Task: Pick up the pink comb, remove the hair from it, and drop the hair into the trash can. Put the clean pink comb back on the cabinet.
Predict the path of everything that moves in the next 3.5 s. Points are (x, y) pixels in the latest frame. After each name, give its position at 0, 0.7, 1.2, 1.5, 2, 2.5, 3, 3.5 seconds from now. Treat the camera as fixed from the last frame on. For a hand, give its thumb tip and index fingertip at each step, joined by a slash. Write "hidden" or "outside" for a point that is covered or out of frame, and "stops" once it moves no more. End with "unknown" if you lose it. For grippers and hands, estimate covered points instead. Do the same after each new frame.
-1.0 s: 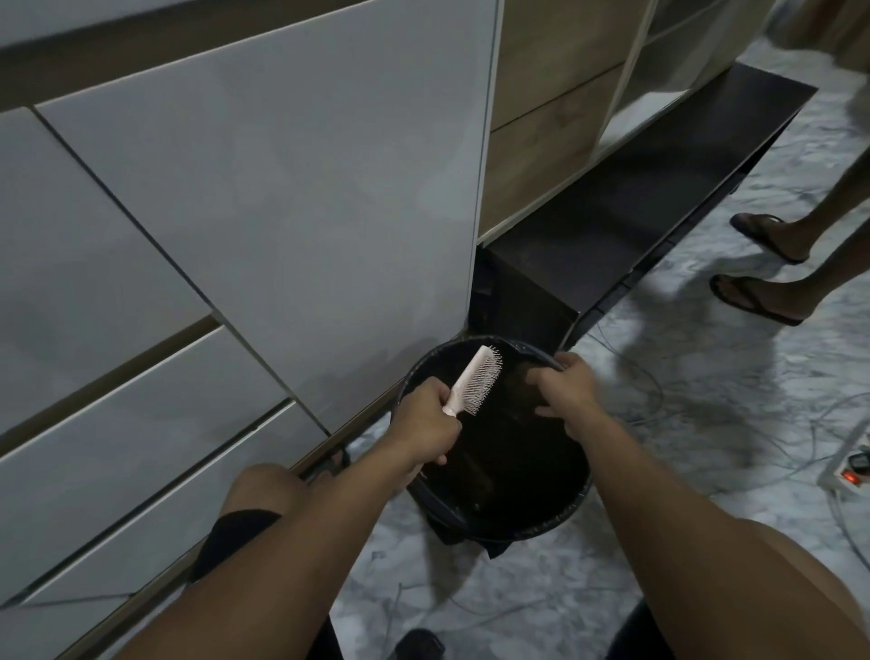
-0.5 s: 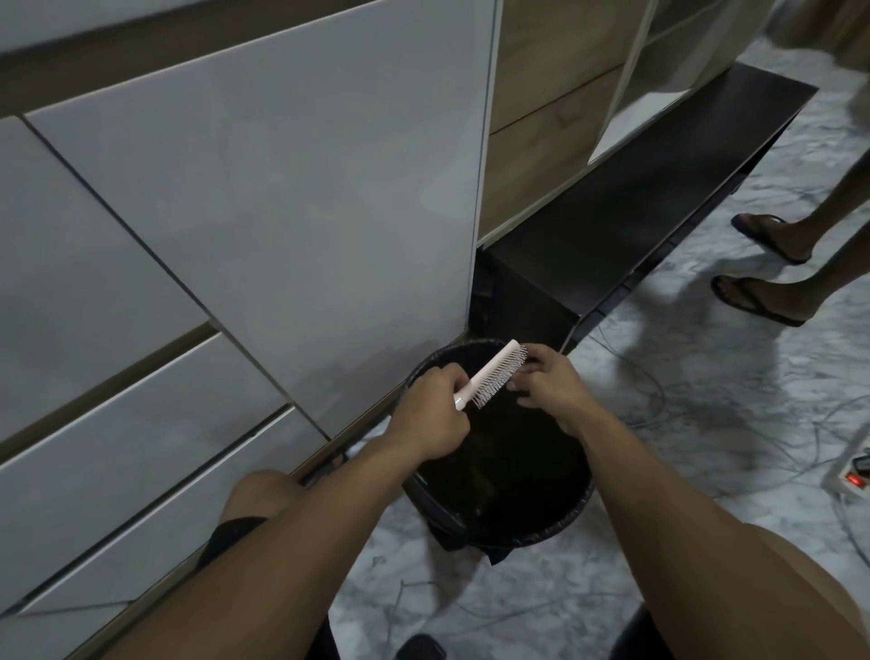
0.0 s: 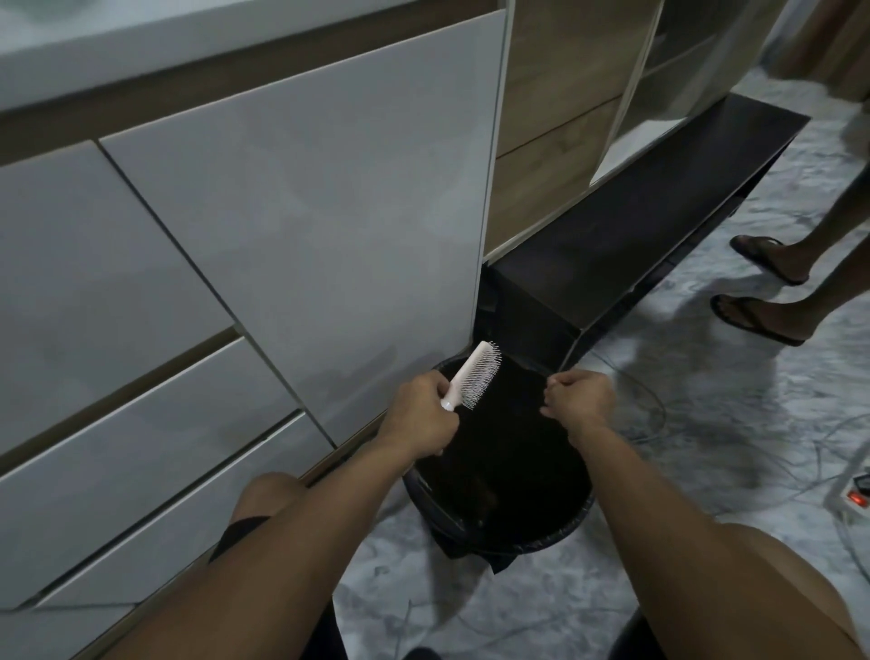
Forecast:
pink comb: (470, 380) (477, 375) (477, 358) (448, 313) (281, 86) outside outside outside
left hand: (447, 416)/(452, 398) (446, 426)/(449, 398) (455, 416)/(437, 402) (419, 372)/(403, 368) (242, 223)/(215, 161) outside outside outside
right hand: (550, 385)/(544, 382) (494, 348)/(502, 339) (499, 343)/(518, 328) (556, 267)/(548, 282) (300, 50)/outside outside outside outside

